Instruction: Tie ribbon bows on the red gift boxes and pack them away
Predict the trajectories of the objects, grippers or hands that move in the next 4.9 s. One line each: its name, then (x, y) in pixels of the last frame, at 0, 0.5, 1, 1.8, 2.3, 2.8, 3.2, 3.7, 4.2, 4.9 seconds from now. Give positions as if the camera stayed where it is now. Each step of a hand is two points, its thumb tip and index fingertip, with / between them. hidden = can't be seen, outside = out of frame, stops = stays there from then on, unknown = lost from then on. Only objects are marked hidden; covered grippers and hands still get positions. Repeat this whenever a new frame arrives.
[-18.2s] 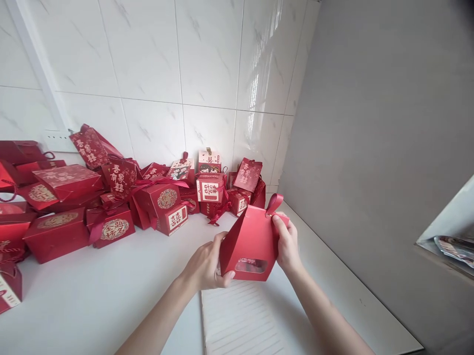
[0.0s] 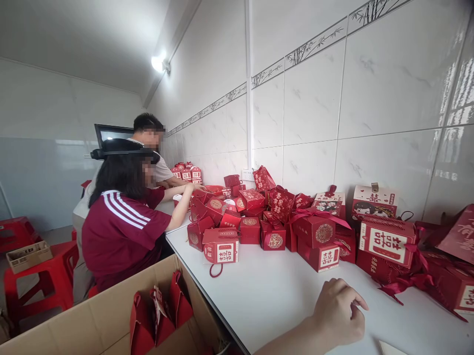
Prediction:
red gift box with ribbon bow: (314, 230) (314, 230) (314, 230) (314, 230) (312, 225) (316, 230) (325, 243) (325, 249) (332, 251) (335, 289)
left hand: (355, 314)/(364, 313) (354, 313)/(361, 311) (346, 304)/(361, 307) (352, 306)/(367, 309) (362, 315)/(372, 313) (354, 306)/(361, 304) (333, 290)/(327, 275) (330, 276)/(303, 249) (335, 280)/(308, 248) (297, 249)/(301, 251)

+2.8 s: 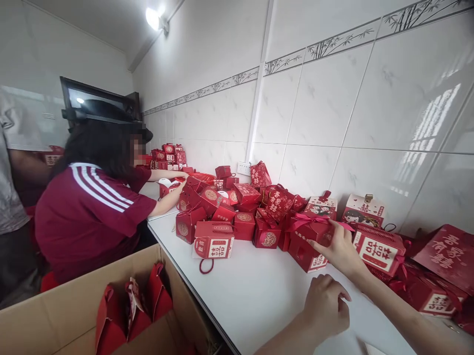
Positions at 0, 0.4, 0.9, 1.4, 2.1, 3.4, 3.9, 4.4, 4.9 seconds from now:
red gift box with ribbon bow: (313, 233) (322, 247) (321, 253) (327, 255) (327, 291) (413, 308) (402, 323) (401, 325) (407, 312)
left hand: (340, 307)/(348, 305) (323, 292)/(321, 278) (322, 279)/(297, 251) (329, 284)/(305, 251) (294, 250)/(295, 252) (405, 295)/(379, 274) (400, 321)/(364, 267) (394, 317)/(367, 274) (382, 294)/(364, 289)
right hand: (308, 235)/(326, 219) (323, 257)/(343, 236) (325, 270)/(346, 240) unknown

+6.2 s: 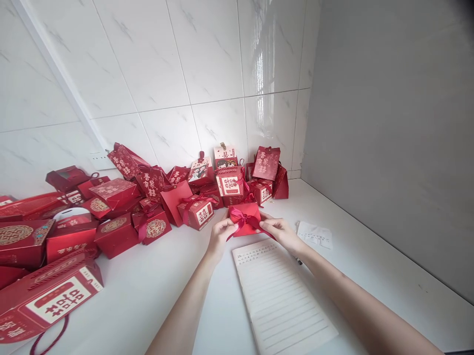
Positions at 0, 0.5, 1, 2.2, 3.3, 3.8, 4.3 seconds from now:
left hand: (239, 225)/(233, 235) (239, 226)/(235, 234) (247, 226)/(248, 232) (247, 226)/(231, 213) unknown
right hand: (259, 222)/(254, 233) (260, 222)/(261, 235) (251, 233)/(248, 223) (247, 243)/(242, 246) (246, 255)/(243, 260) (259, 222)/(267, 232) (260, 229)/(271, 233)

